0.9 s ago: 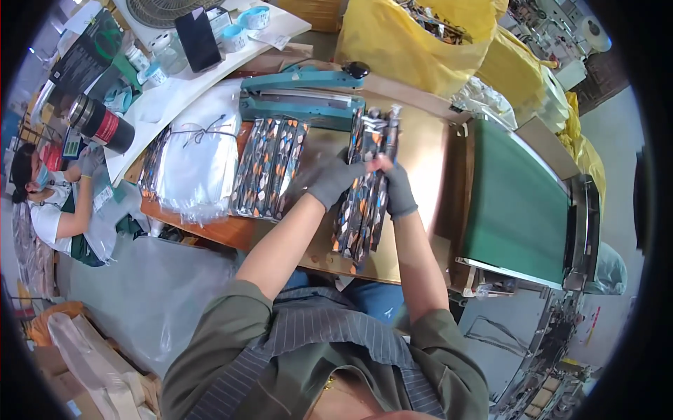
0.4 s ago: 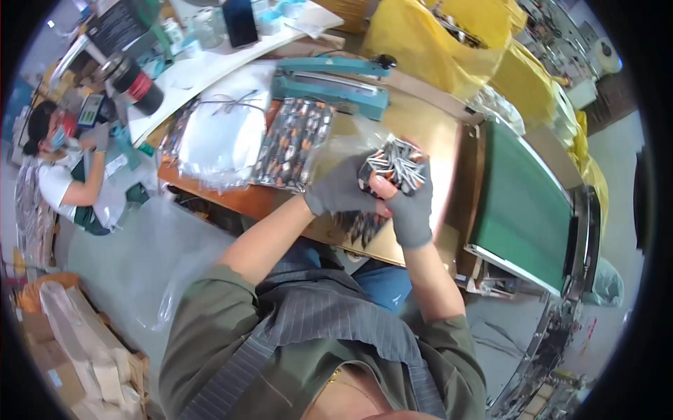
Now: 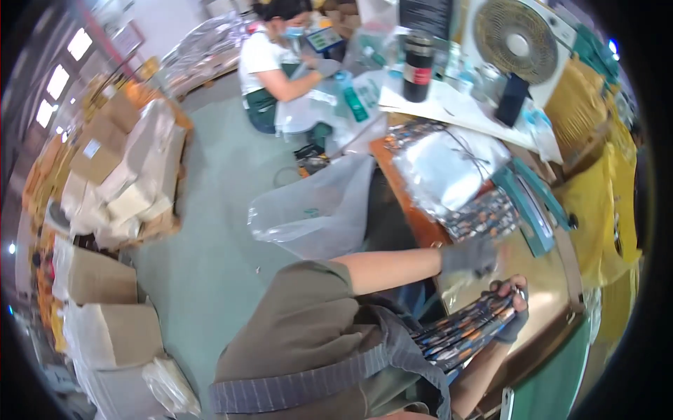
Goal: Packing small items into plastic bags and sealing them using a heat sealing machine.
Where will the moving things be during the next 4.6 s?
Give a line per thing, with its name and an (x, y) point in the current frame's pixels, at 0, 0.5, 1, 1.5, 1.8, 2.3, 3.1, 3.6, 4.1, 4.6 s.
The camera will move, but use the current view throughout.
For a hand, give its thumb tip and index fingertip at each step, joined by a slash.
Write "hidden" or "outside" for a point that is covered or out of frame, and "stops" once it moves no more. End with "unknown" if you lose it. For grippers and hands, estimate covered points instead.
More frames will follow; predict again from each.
bundle of black, orange and white patterned strips: (470, 325) (463, 307) (540, 291) (527, 306) (542, 290) (504, 243) (504, 237) (470, 208) stops
clear plastic bag: (463, 283) (469, 305) (535, 288) (525, 300) (535, 286) (501, 242) (503, 237) (470, 208) stops
teal heat sealer arm with black knob: (540, 191) (540, 191) (540, 191) (540, 191) (540, 191) (541, 177) (539, 188) (539, 188) (539, 188) hidden
left hand: (507, 277)/(509, 273) (440, 338)/(429, 320) (533, 252)/(523, 252) (553, 269)/(545, 270) (568, 268)/(573, 259) (514, 228)/(510, 226) (518, 226)/(507, 225) (256, 205)/(256, 206) (187, 228)/(187, 234) (143, 147)/(146, 152)
right hand: (516, 296)/(511, 272) (481, 324)/(472, 313) (565, 309)/(565, 310) (561, 324)/(563, 326) (572, 291)/(563, 302) (566, 186)/(575, 191) (537, 269)/(546, 276) (422, 323)/(427, 322) (329, 301)/(335, 300) (256, 190)/(261, 197)

